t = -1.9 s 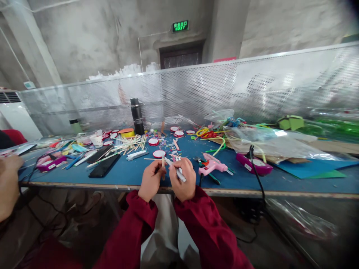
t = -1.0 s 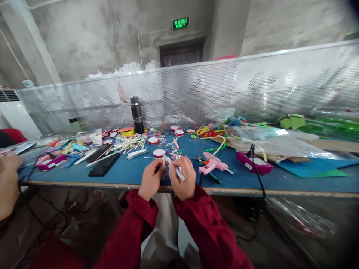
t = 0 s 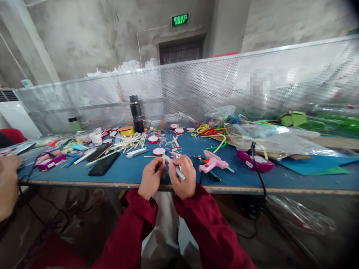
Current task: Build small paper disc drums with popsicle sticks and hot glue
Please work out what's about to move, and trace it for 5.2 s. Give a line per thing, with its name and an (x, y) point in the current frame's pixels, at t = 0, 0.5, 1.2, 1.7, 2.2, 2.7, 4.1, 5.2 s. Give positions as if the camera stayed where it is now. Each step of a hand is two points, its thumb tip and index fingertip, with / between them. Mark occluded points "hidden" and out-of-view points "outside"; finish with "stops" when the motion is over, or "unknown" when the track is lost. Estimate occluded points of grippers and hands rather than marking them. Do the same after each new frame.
short wooden popsicle stick: (164, 161) (163, 161) (164, 160) (164, 160) (163, 160) (164, 160) (161, 151) (159, 161)
left hand: (168, 163)/(170, 163) (168, 163)/(170, 164) (169, 163)/(171, 164) (168, 163)/(170, 164) (168, 163)/(170, 164) (167, 163)/(169, 165) (167, 156)/(166, 162) (165, 164)/(165, 166)

